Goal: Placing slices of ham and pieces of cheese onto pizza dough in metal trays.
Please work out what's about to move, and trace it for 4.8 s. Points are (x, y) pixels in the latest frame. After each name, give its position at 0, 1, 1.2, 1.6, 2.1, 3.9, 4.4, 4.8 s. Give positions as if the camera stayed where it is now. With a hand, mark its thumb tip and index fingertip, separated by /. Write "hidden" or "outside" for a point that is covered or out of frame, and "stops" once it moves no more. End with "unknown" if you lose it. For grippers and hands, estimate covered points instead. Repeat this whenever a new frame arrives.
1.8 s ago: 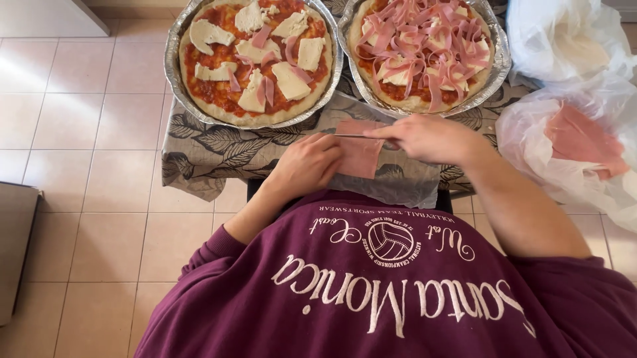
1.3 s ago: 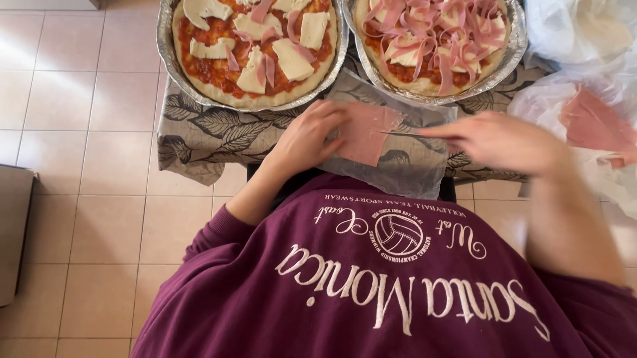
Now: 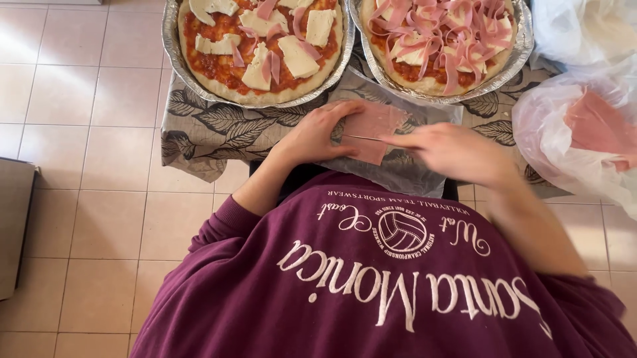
knife with red handle: (396, 142) (451, 156) (400, 157) (429, 166) (436, 106) (439, 112) stops
left hand: (352, 153)/(361, 105) (348, 159)/(360, 101) (351, 161)/(360, 101) (351, 159)/(360, 100) (380, 119)/(399, 125) unknown
right hand: (426, 145)/(386, 136) (483, 169)/(449, 154) (427, 162)/(397, 154) (447, 177)/(424, 168) (447, 122)/(434, 97) (452, 116)/(439, 98) stops

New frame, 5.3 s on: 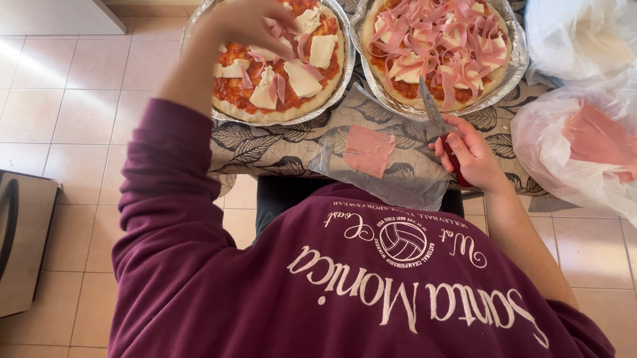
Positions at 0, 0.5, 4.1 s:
left hand: (293, 63)/(291, 42) (385, 143)/(392, 156) (308, 54)/(274, 42)

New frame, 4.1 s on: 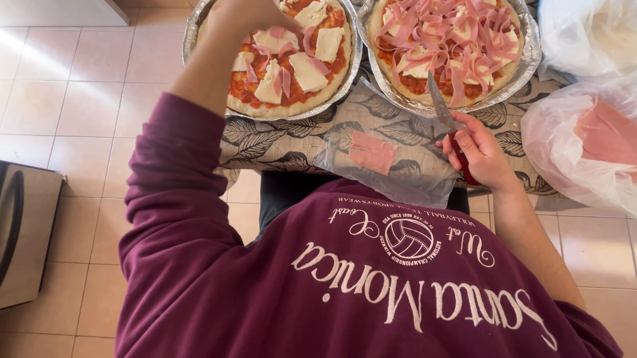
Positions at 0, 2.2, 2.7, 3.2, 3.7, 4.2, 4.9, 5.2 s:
small ham slice cut into strips: (371, 154) (371, 154) (371, 154) (371, 154) hidden hidden outside outside

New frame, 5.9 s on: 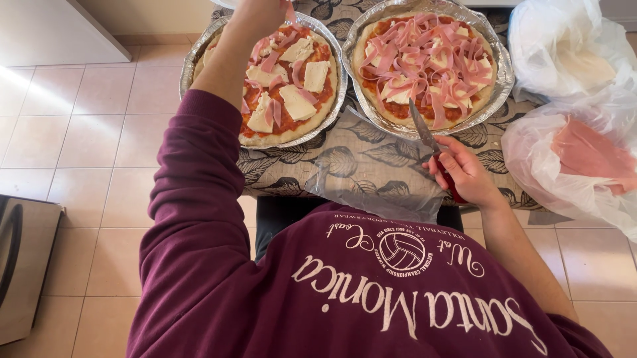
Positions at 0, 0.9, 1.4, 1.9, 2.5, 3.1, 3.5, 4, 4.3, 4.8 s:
knife with red handle: (432, 146) (451, 138) (615, 97) outside (532, 99) (439, 149) (412, 149) (448, 154) (432, 143) (419, 150)
small ham slice cut into strips: (290, 14) (312, 40) (302, 55) stops
wide ham slice: (589, 150) (589, 150) (578, 147) outside (450, 134) (386, 160) stops
left hand: (289, 20)/(300, 12) (335, 61)/(324, 41) (421, 176)/(426, 161) (409, 174)/(419, 165) (405, 139)/(409, 135) (362, 140)/(356, 130) (390, 196)/(396, 166) (381, 203)/(391, 169) stops
right hand: (444, 152)/(430, 137) (461, 151)/(454, 128) (574, 126)/(585, 133) outside (508, 113)/(507, 110) (426, 169)/(438, 169) (426, 154)/(405, 142) (476, 156)/(441, 150) (464, 148)/(428, 139) (444, 152)/(408, 146)

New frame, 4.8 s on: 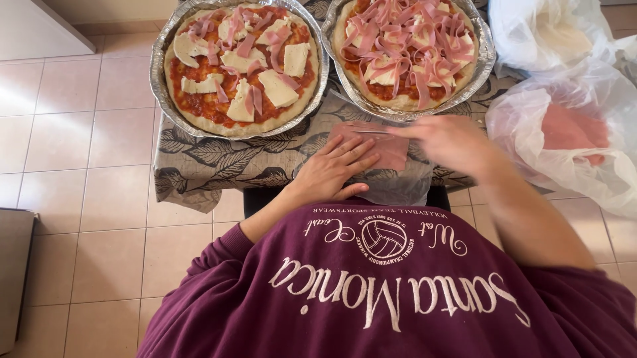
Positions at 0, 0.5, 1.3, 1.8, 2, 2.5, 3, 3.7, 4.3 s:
knife with red handle: (403, 132) (409, 131) (437, 142) (437, 148) (507, 162) (392, 147) (417, 148) (463, 160) (436, 164)
left hand: (367, 187)/(377, 152) (359, 189)/(379, 168) (358, 183)/(376, 169) (361, 184)/(376, 164) (356, 187)/(371, 171) (356, 188)/(367, 179) (351, 182)/(366, 181) (332, 172)/(356, 182) (331, 176)/(336, 179)
right hand: (429, 133)/(392, 128) (436, 135)/(410, 128) (458, 146)/(430, 140) (460, 153)/(428, 145) (524, 166)/(489, 157) (408, 144)/(379, 140) (443, 154)/(407, 144) (484, 166)/(455, 157) (455, 166)/(427, 160)

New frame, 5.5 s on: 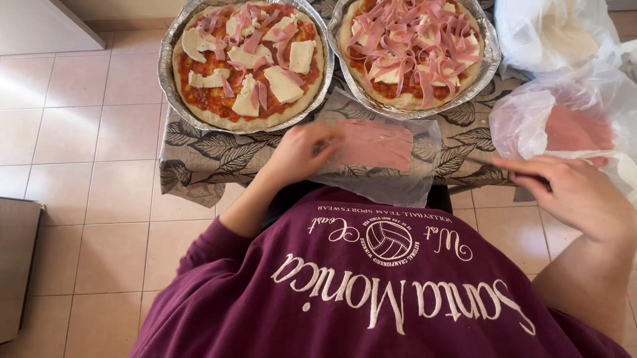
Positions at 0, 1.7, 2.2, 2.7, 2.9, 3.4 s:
knife with red handle: (513, 169) (446, 118) stops
long ham strips: hidden outside (279, 19) (271, 17) (273, 17) (279, 20)
left hand: (333, 148)/(340, 136) outside (273, 39)/(271, 18) (270, 22)/(265, 1) (327, 80)/(326, 59) (403, 155)/(401, 156)
right hand: (522, 177)/(494, 160) (450, 133)/(448, 105) stops

